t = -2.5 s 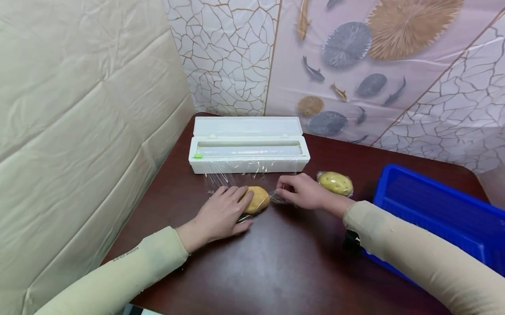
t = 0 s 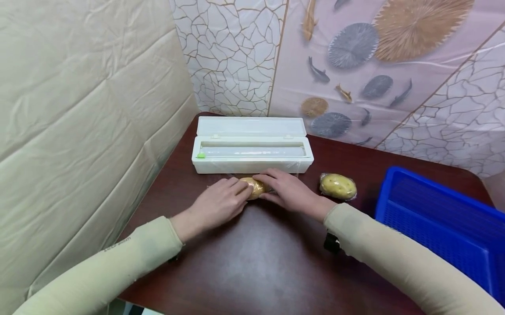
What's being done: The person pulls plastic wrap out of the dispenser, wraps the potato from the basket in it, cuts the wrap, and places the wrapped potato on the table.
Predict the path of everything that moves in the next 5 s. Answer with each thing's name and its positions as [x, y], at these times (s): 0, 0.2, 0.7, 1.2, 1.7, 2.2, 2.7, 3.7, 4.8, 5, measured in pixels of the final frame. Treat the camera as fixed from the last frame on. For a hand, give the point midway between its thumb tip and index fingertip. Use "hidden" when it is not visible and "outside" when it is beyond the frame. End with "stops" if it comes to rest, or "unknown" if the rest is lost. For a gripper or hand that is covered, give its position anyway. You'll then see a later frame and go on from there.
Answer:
yellow-brown potato: [252, 188] [253, 187] [255, 185] [255, 180] [254, 175] [255, 171] [254, 168] [253, 157] [256, 91] [255, 91]
clear plastic wrap sheet: [252, 183] [253, 182] [255, 179] [255, 177] [255, 173] [256, 169] [256, 167] [255, 157] [256, 103] [256, 103]
left hand: [252, 192] [252, 191] [253, 189] [254, 180] [255, 175] [257, 170] [255, 168] [252, 158] [253, 97] [253, 97]
right hand: [261, 187] [262, 185] [264, 181] [265, 172] [270, 168] [265, 173] [265, 170] [266, 160] [267, 98] [268, 97]

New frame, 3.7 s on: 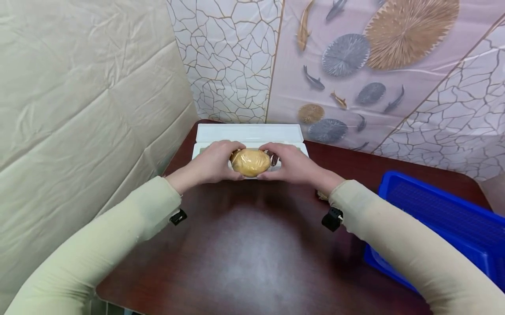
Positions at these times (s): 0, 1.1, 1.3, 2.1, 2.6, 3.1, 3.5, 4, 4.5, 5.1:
yellow-brown potato: [251, 162] [253, 98] [252, 98] [252, 170] [250, 204] [250, 203] stops
clear plastic wrap sheet: [252, 162] [252, 110] [252, 110] [253, 169] [252, 191] stops
left hand: [249, 163] [250, 104] [250, 104] [251, 173] [251, 204] [251, 205] [252, 201] [251, 200] stops
right hand: [264, 165] [263, 105] [264, 104] [266, 173] [263, 204] [261, 204] [262, 201] [273, 200] [286, 193] [271, 199]

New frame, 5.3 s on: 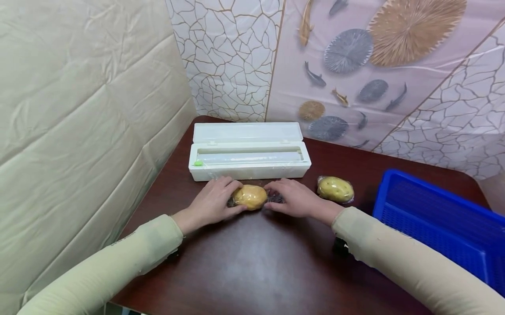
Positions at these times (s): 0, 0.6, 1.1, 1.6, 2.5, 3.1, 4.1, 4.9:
clear plastic wrap sheet: [252, 190] [247, 191] [223, 193] stops
left hand: [249, 197] [245, 191] [213, 162] [210, 164] [207, 164] stops
right hand: [269, 198] [274, 189] [275, 184] [241, 170] [206, 163] [204, 163] [209, 162] [215, 161]

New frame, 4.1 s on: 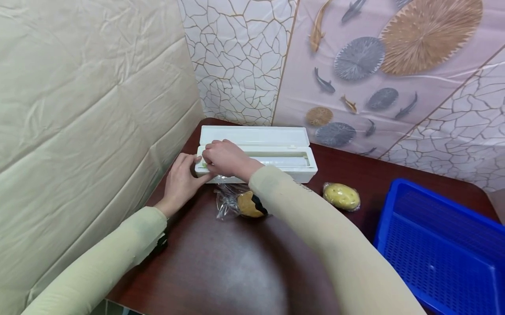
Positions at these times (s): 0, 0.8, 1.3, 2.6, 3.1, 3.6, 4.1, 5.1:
clear plastic wrap sheet: [237, 199] [237, 199] [237, 199] [237, 199] [237, 199] [237, 199] [261, 194] [267, 204]
green slide cutter: [205, 164] [212, 166] [232, 166] [304, 166] [312, 165] hidden hidden [315, 166]
left hand: [213, 167] [213, 167] [213, 169] [214, 170] [214, 170] [214, 168] [222, 178] [223, 206]
right hand: [216, 164] [222, 163] [242, 165] [312, 165] [318, 164] [296, 170] [301, 178] [304, 199]

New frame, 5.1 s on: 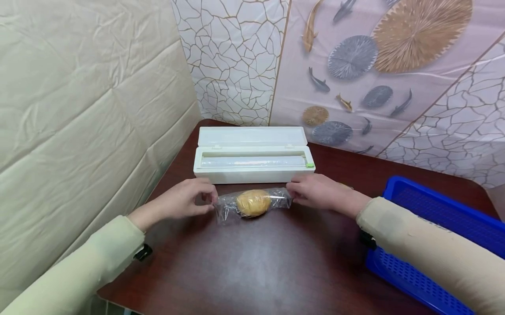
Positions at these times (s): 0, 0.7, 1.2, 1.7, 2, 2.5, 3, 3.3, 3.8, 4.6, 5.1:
yellow-brown potato: [253, 203] [253, 202] [254, 203] [252, 204] [252, 205] [258, 207] [270, 214] [275, 215] [277, 216] [281, 212] [281, 213]
clear plastic wrap sheet: [253, 201] [252, 202] [251, 204] [249, 207] [250, 208] [255, 212] [268, 216] [274, 216] [276, 217] stops
left hand: [219, 206] [226, 218] [246, 196] [253, 197] [255, 200] [258, 209] [270, 214] [276, 216] [277, 218] [280, 224] [280, 224]
right hand: [300, 198] [291, 200] [274, 191] [264, 199] [264, 198] [283, 194] [298, 199] [307, 193] [300, 187] [296, 183] [291, 196]

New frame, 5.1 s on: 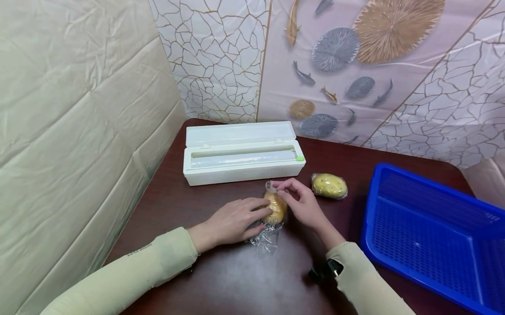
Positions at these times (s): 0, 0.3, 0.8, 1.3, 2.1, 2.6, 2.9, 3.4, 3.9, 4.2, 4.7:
yellow-brown potato: [274, 208] [274, 209] [274, 208] [272, 211] [279, 212] [279, 219] stops
left hand: [273, 219] [273, 219] [273, 219] [275, 219] [275, 217] [280, 217] [283, 219] [282, 216] [284, 229] stops
right hand: [283, 191] [278, 195] [280, 191] [274, 196] [292, 196] [296, 212] [293, 216] [294, 206] [291, 193] [288, 188] [281, 181]

